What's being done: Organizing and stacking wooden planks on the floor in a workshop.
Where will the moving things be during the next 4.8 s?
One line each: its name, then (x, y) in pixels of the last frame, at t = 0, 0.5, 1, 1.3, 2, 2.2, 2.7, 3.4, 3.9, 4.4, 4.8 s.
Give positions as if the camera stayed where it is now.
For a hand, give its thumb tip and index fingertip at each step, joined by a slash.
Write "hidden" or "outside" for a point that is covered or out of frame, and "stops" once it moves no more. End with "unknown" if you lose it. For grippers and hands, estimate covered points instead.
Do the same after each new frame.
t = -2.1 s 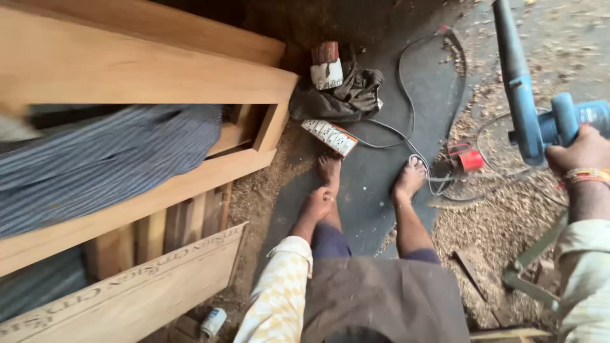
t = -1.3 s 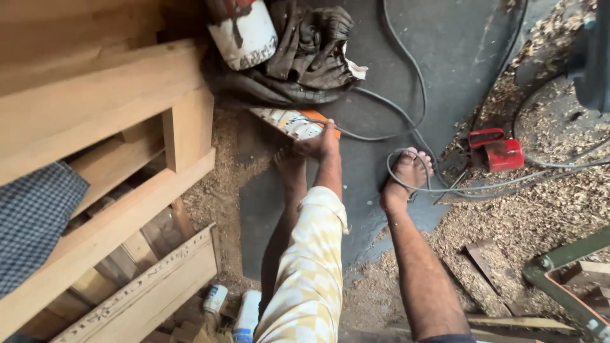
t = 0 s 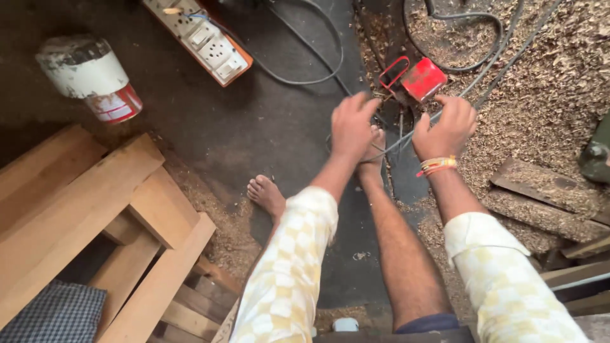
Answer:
red oil can: (419, 79) (419, 75) (335, 81) (202, 113) (177, 86) (177, 86) (177, 86) (177, 86) (177, 86) (177, 86) hidden
grey power cable: (410, 138) (415, 139) (415, 139) (415, 139) (405, 153) (443, 120) (479, 136) (479, 136) (479, 136) (479, 136) hidden
left hand: (367, 116)/(374, 100) (381, 86)/(378, 85) (329, 107)/(327, 102) (233, 128)/(230, 126) (365, 161)/(361, 143) (421, 97)/(428, 87) (321, 279)/(336, 258) outside outside outside outside
right hand: (427, 115)/(438, 99) (411, 280)/(409, 264) (353, 286)/(352, 273) (340, 287)/(337, 272) (335, 300)/(336, 286) (331, 302)/(332, 287) outside outside outside outside (520, 302)/(547, 292)

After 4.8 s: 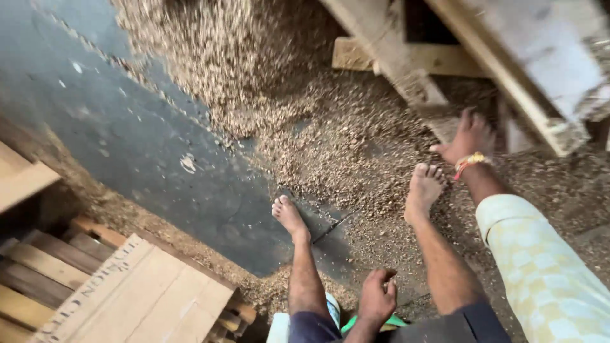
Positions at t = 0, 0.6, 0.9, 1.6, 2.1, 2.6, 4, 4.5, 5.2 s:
long plank with a knot hole: (386, 52) (318, 226) (244, 231) (186, 248) (162, 254) (167, 233) (189, 222) stops
short dark brown plank: (543, 48) (543, 48) (543, 48) hidden hidden hidden (532, 36) (427, 114) (314, 134)
long yellow-edged plank: (500, 71) (500, 71) (500, 71) (500, 71) (500, 71) (500, 71) (500, 71) (500, 71) (503, 59)
left hand: (392, 281)/(393, 273) (397, 309)/(402, 268) (364, 282)/(356, 252) (318, 315)/(331, 271) (257, 276)/(257, 272) (229, 251)/(221, 254) (443, 196)/(438, 178) (434, 212)/(425, 197) (357, 178)/(329, 174)
right hand: (432, 149)/(469, 109) (411, 235)/(425, 190) (332, 241)/(353, 212) (275, 212)/(284, 197) (203, 232)/(207, 223) (324, 253)/(334, 240) (536, 112)/(590, 60) (439, 181)/(439, 164) (498, 96)/(561, 31)

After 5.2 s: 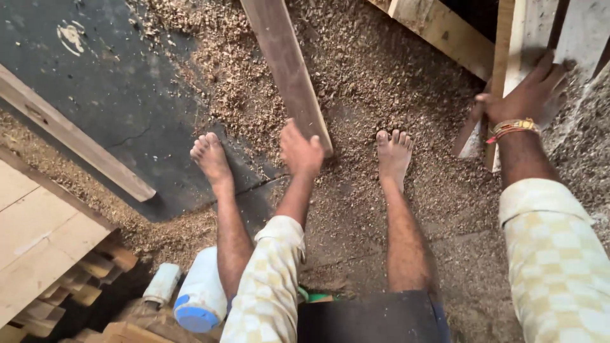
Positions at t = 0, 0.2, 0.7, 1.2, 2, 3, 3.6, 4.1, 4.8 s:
short dark brown plank: (284, 67) (266, 44) stops
long yellow-edged plank: (517, 57) (512, 63) (422, 98) (239, 117) (29, 130) (43, 127) stops
light tan plank: hidden hidden hidden hidden hidden outside outside (259, 35) (256, 4)
wide brown plank: hidden hidden hidden hidden hidden (569, 35) (563, 15) (534, 99) (275, 111)
left hand: (313, 138)/(282, 124) (368, 163)/(360, 144) (397, 308)/(354, 248) (295, 275)/(307, 240) (100, 182)/(60, 176) (344, 164)/(345, 142) (441, 76)/(407, 32) (307, 117)/(267, 101) (227, 204)/(214, 156)
right hand: (479, 99)/(563, 54) (469, 114)/(534, 86) (387, 216)/(394, 171) (221, 143)/(239, 110) (45, 135)/(19, 100) outside (500, 72)/(577, 51) (507, 161)/(524, 129) (246, 127)/(255, 95)

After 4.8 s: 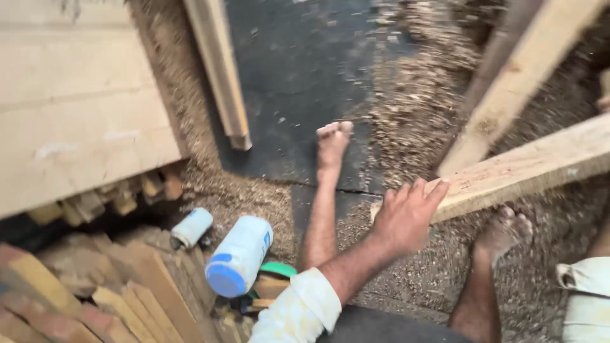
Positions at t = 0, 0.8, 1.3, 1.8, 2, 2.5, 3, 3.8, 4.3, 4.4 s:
short dark brown plank: (496, 62) (496, 62) (496, 62) (496, 62) (496, 62) (496, 62) (496, 62) (496, 62) (482, 105) (481, 100)
light tan plank: (519, 81) (519, 81) (519, 81) (519, 81) (519, 81) (519, 81) (519, 81) (503, 117) (575, 163) (572, 165)
wide brown plank: (515, 170) (276, 77) (242, 73) stops
thick pale plank: hidden hidden hidden outside outside outside outside (366, 83) (360, 115) (360, 115)
left hand: (416, 222)/(438, 178) (277, 152)/(254, 128) (345, 181)/(338, 154) (478, 229)/(482, 209) (531, 247)/(535, 229) outside (501, 273)/(504, 241) (390, 126)/(380, 94) (479, 152)/(444, 119) (475, 151)/(441, 118)

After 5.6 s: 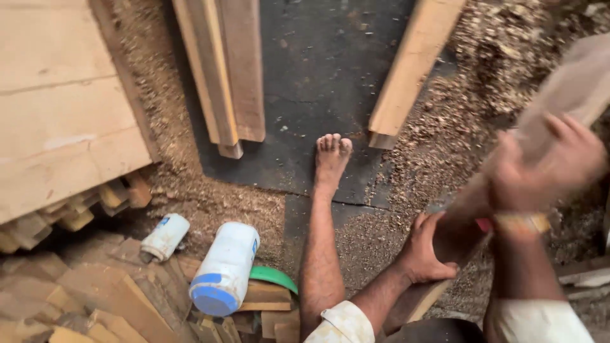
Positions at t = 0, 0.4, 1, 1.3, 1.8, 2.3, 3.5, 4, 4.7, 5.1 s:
short dark brown plank: (515, 171) (320, 54) (248, 48) stops
pale plank with dark streaks: outside outside outside outside outside outside (453, 61) stops
broad plank with a dark spot: hidden hidden hidden outside outside outside outside outside (548, 140) (263, 79)
left hand: (451, 267)/(436, 211) (328, 90)/(279, 50) (337, 113)/(331, 81) (462, 205)/(470, 181) outside outside (513, 212)/(513, 187) (581, 311)/(580, 293) (352, 144)/(353, 142) (300, 135)/(246, 108)
right hand: (500, 141)/(536, 124) (436, 247)/(447, 236) (433, 270)/(449, 250) (552, 264)/(574, 257) outside outside outside outside (508, 238)/(481, 174) (266, 65)/(250, 35)

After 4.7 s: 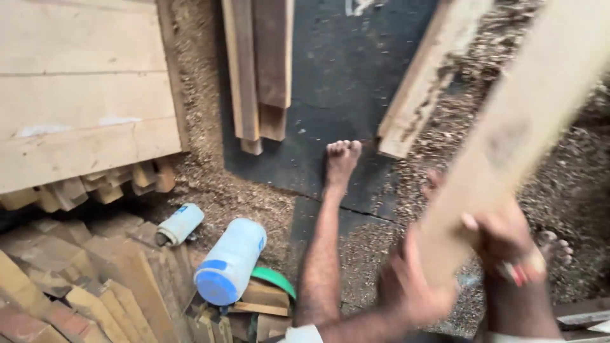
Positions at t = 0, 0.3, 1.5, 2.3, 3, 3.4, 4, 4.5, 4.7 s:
broad plank with a dark spot: (510, 138) (273, 74) (268, 45) (285, 48) stops
narrow reddish-brown plank: hidden hidden hidden outside outside (449, 145) (360, 68) (368, 50) (368, 50)
left hand: (352, 149)/(352, 146) (302, 128)/(259, 102) (292, 128)/(288, 105) (585, 316)/(588, 295) (474, 324)/(483, 288) (428, 264)/(394, 237) (368, 104)/(336, 74) (428, 153)/(433, 131) (505, 222)/(520, 207)
right hand: (466, 217)/(452, 166) (276, 61)/(269, 39) (397, 250)/(402, 245) outside outside (463, 115)/(468, 104) (406, 183)/(407, 176) (498, 273)/(516, 264) (583, 279)/outside

